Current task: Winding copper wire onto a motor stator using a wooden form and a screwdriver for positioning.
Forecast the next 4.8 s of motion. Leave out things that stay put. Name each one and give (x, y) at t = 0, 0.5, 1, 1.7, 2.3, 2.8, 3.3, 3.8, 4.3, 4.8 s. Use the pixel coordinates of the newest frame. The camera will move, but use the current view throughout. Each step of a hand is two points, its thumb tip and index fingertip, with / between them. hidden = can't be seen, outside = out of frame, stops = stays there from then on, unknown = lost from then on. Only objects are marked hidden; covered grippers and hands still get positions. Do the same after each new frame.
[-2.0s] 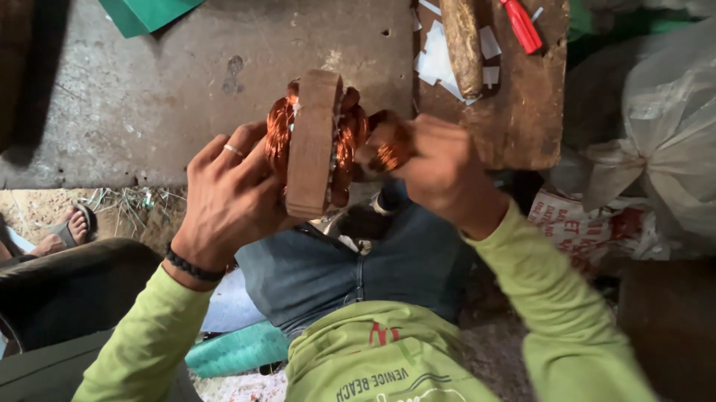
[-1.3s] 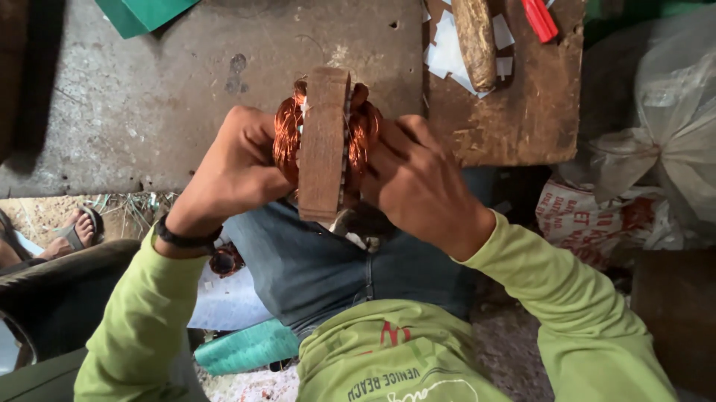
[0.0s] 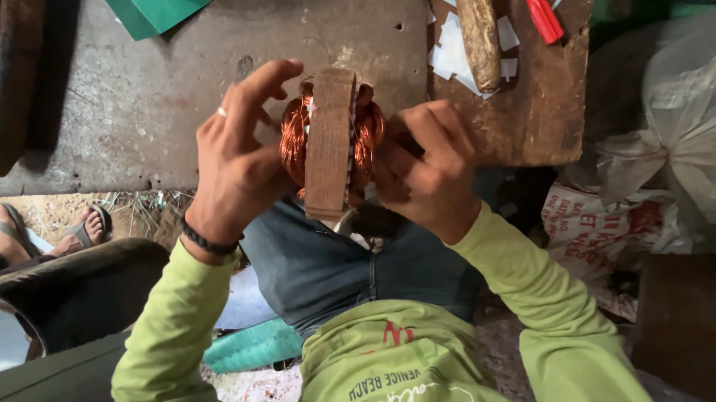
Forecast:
motor stator with copper windings: (330, 143) (332, 136) (325, 142) (329, 145) (317, 140) (331, 145) (329, 142) (335, 143) (336, 124) (333, 127)
small white insulation paper piece: (509, 68) (509, 68) (509, 68) (509, 68) (509, 68) (509, 68) (509, 68) (509, 68) (509, 68) (527, 131)
left hand: (322, 144)/(321, 129) (316, 132)/(311, 119) (293, 147)/(295, 131) (307, 153)/(298, 133) (307, 143)/(300, 115) (298, 145)/(304, 131) (308, 166)/(298, 145) (305, 136)/(305, 127) (320, 191)/(309, 153) (315, 176)/(287, 157)
right hand: (377, 155)/(384, 148) (390, 134)/(387, 127) (382, 142)/(378, 133) (379, 142)/(383, 141) (371, 147)/(372, 133) (385, 154)/(380, 146) (372, 148)/(378, 137) (376, 153)/(376, 132) (529, 104)/(546, 68) (513, 157)/(520, 126)

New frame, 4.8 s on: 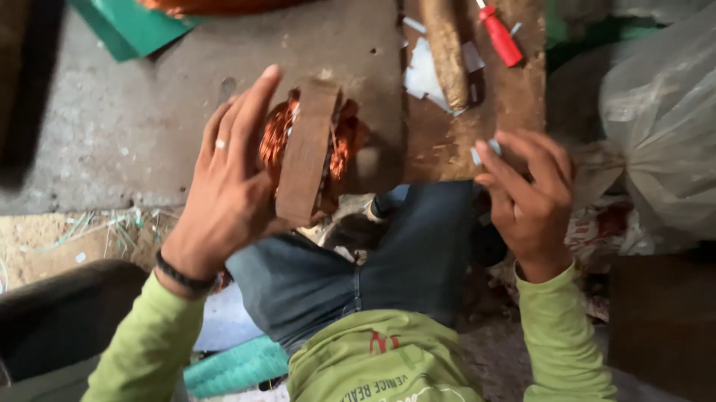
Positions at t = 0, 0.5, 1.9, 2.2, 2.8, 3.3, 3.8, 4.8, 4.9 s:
motor stator with copper windings: (309, 150) (314, 155) (315, 161) (314, 159) (305, 126) (316, 115) (321, 111) (335, 119) (332, 119)
small white insulation paper piece: (486, 151) (476, 179) hidden hidden hidden hidden hidden hidden hidden
left hand: (292, 197)/(264, 179) (309, 216)/(281, 179) (308, 220)/(289, 174) (305, 218)/(294, 160) (316, 157)/(282, 101) (322, 131)/(303, 85) (328, 126)/(311, 78) (386, 131)/(313, 70) (384, 128)/(306, 92)
right hand: (478, 174)/(482, 145) (494, 180)/(481, 170) (367, 179)/(367, 174) (364, 177)/(365, 171) (350, 165)/(347, 155) (343, 160)/(343, 146) (336, 153)/(343, 149) (335, 234)/(327, 172) (342, 229)/(329, 172)

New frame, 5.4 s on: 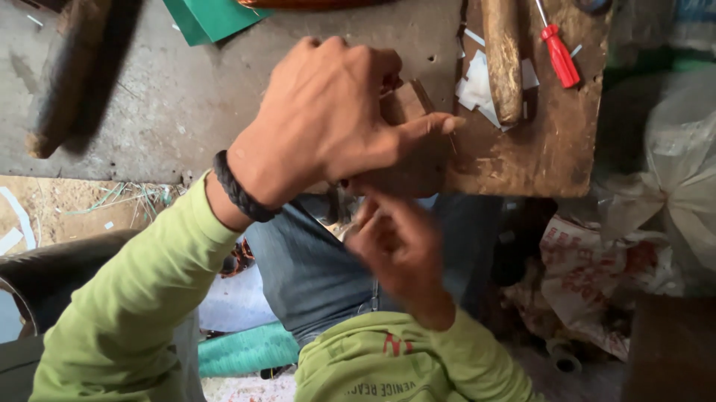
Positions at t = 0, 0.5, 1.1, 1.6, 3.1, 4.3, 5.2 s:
motor stator with copper windings: (401, 114) (403, 111) (400, 104) (402, 108) (386, 104) (386, 104) (364, 154)
left hand: (450, 122)/(367, 105) (442, 117)/(366, 105) (448, 115)/(358, 107) (441, 119)/(363, 102) (433, 131)/(384, 53) (334, 231)/(311, 156) (334, 189)/(337, 158)
right hand: (354, 238)/(368, 181) (377, 176)/(368, 170) (405, 157)/(409, 159) (379, 160)/(396, 160) (473, 301)/(472, 287) (421, 177)/(411, 159) (414, 184)/(416, 177)

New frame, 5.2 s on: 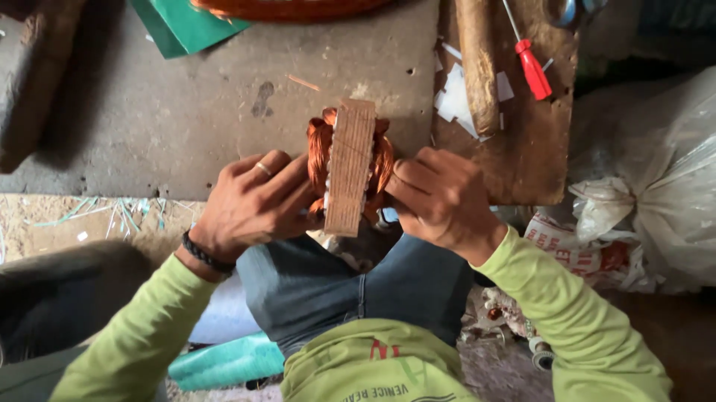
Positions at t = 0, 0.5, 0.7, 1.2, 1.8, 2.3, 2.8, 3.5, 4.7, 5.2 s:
motor stator with copper windings: (349, 166) (345, 161) (341, 162) (339, 163) (341, 161) (341, 157) (340, 160) (336, 160) (339, 163) (334, 172)
left hand: (320, 201)/(322, 170) (283, 173)/(287, 139) (314, 175)/(325, 147) (302, 168)/(313, 153) (329, 144)/(332, 145) (325, 165)/(349, 139) (316, 167)/(331, 134) (325, 170)/(335, 142) (309, 164)/(329, 134) (312, 171)/(325, 119)
right hand: (399, 195)/(401, 189) (393, 168)/(398, 142) (384, 176)/(380, 157) (384, 170)/(384, 161) (402, 184)/(377, 174) (397, 183)/(378, 172) (380, 174)/(393, 171) (381, 165)/(393, 168) (376, 180)/(391, 172) (382, 179)/(395, 179)

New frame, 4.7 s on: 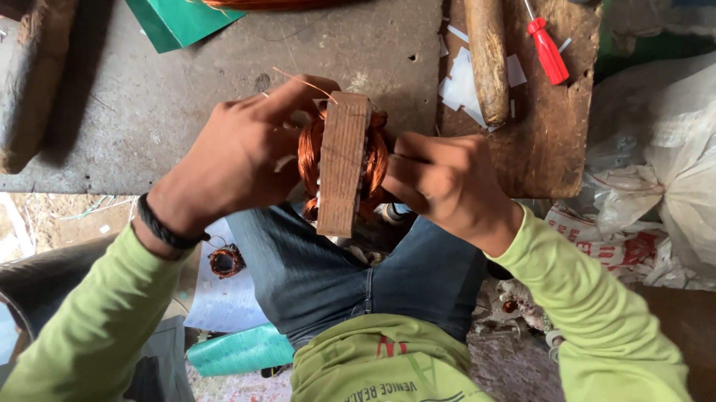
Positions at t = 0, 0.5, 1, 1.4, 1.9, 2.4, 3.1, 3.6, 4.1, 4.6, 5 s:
motor stator with copper windings: (342, 163) (337, 173) (344, 178) (344, 177) (347, 181) (355, 179) (345, 161) (349, 162) (347, 163) (349, 162) (344, 166)
left hand: (311, 166)/(330, 134) (315, 172)/(326, 118) (308, 177)/(321, 157) (311, 180)/(315, 163) (305, 177)/(311, 167) (304, 174)/(305, 171) (327, 224)/(330, 150) (290, 205)/(310, 171) (316, 182)/(311, 153) (340, 164)/(340, 133) (323, 176)/(331, 151)
right hand: (381, 180)/(397, 171) (387, 179)/(401, 179) (389, 188)/(400, 184) (391, 179)/(403, 182) (398, 186)/(411, 187) (407, 195)/(414, 190) (398, 222)/(390, 199) (415, 183)/(404, 160) (388, 176)/(396, 162) (387, 181)/(396, 166) (391, 178)/(391, 165)

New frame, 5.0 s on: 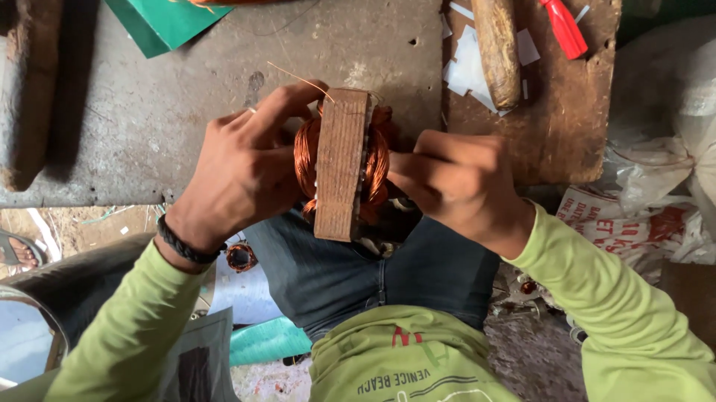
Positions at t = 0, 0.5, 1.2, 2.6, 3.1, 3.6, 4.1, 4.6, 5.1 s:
motor stator with copper windings: (341, 163) (353, 163) (360, 139) (359, 147) (359, 144) (354, 146) (355, 148) (360, 150) (363, 149)
red-handled screwdriver: (560, 22) (560, 22) (636, 83) (456, 205) (419, 198) (438, 196) (439, 209) (582, 107) (539, 99)
left hand: (321, 175)/(326, 148) (309, 211)/(328, 152) (307, 171)/(325, 148) (317, 159)/(336, 129) (318, 162)/(345, 124) (323, 169)/(344, 115) (301, 165)/(336, 144) (349, 238)/(348, 135) (353, 211)/(347, 145)
right hand: (391, 174)/(390, 160) (392, 180)/(422, 179) (631, 56)/(622, 24) (453, 208)/(408, 184) (422, 213)/(405, 201) (431, 200)/(410, 188) (437, 203)/(403, 182) (564, 123)/(570, 86) (452, 171)/(449, 157)

